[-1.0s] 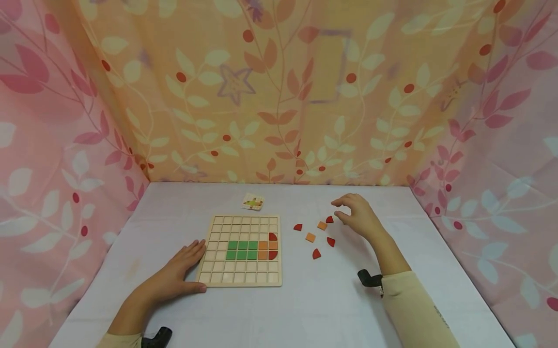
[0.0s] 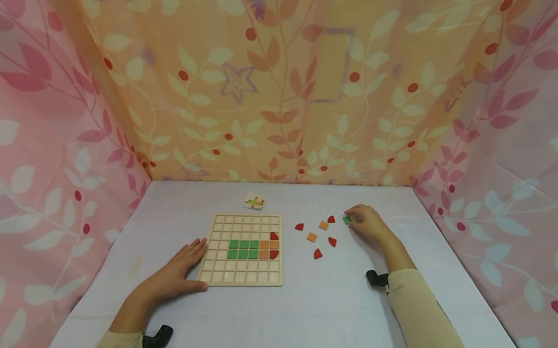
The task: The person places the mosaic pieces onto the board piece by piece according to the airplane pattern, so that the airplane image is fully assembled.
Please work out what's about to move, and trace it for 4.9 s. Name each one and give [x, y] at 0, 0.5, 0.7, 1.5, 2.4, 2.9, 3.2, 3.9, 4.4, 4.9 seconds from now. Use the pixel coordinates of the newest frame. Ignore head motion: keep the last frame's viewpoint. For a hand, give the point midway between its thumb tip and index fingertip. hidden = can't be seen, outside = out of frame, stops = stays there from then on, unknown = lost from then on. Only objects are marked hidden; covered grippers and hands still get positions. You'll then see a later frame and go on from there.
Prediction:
green square tile: [348, 219] [348, 220] [347, 220] [345, 221] [320, 219] [299, 221] [285, 223] [249, 229] [231, 241] [223, 247]
right hand: [348, 220] [348, 220] [347, 220] [344, 221] [318, 220] [297, 223] [282, 225] [246, 231] [227, 242] [217, 249]

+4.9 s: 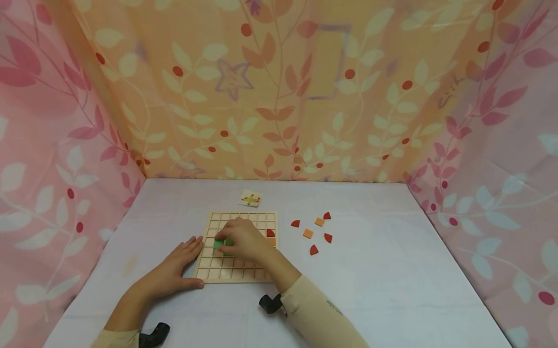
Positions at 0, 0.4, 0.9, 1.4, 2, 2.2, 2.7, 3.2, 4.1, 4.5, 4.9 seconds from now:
right hand: [214, 247] [214, 250] [213, 253] [212, 255] [212, 254] [213, 250] [224, 242] [250, 231] [300, 224] [318, 228] [326, 230]

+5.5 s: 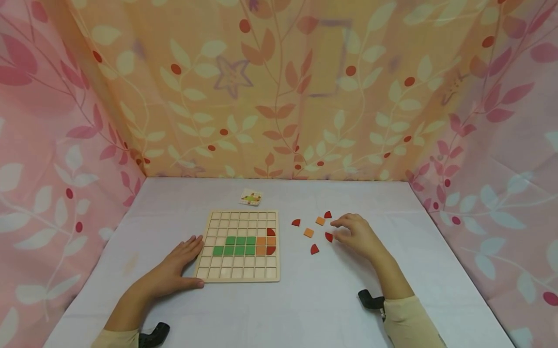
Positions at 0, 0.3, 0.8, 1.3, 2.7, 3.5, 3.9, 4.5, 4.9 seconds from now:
red quarter-circle tile: [328, 215] [328, 215] [328, 215] [328, 215] [328, 215] [327, 210] [311, 206] [277, 212] [254, 221]
right hand: [333, 231] [331, 234] [333, 230] [334, 220] [328, 216] [329, 211] [312, 208] [277, 213] [253, 222]

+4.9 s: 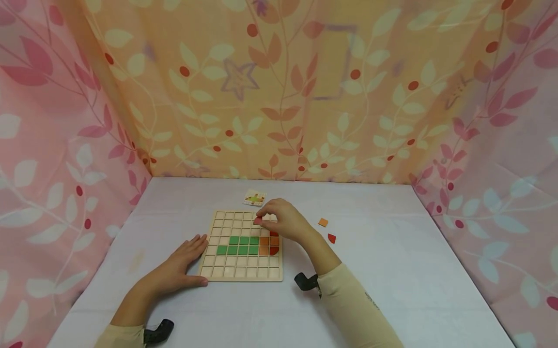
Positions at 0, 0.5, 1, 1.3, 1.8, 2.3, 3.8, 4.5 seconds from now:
red quarter-circle tile: [258, 220] [236, 230] [227, 235] [224, 238] stops
right hand: [256, 222] [234, 230] [224, 236] [222, 239] [222, 241] [221, 243] [258, 228] [287, 223]

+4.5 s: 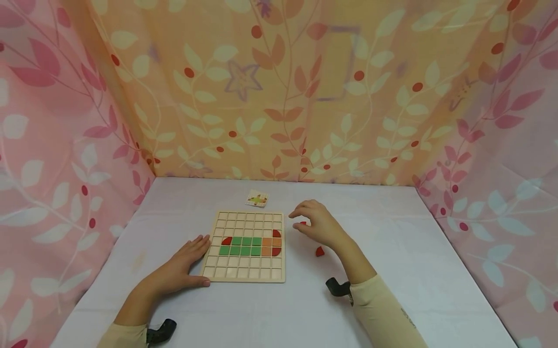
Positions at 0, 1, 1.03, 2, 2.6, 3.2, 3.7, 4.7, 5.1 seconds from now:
red quarter-circle tile: [303, 223] [303, 223] [303, 223] [301, 224] [290, 220] [262, 225] [237, 235] [217, 247] [216, 249]
right hand: [290, 224] [301, 224] [301, 224] [299, 226] [288, 222] [259, 227] [234, 236] [214, 249] [213, 249]

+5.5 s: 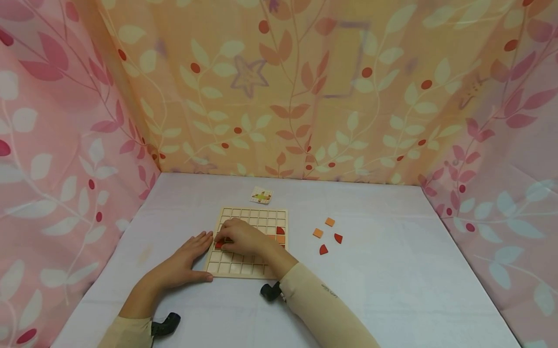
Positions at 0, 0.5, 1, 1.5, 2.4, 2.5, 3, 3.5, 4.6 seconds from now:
right hand: [215, 246] [214, 247] [214, 248] [214, 249] [228, 240] [232, 239] [255, 236] [287, 234] [326, 219]

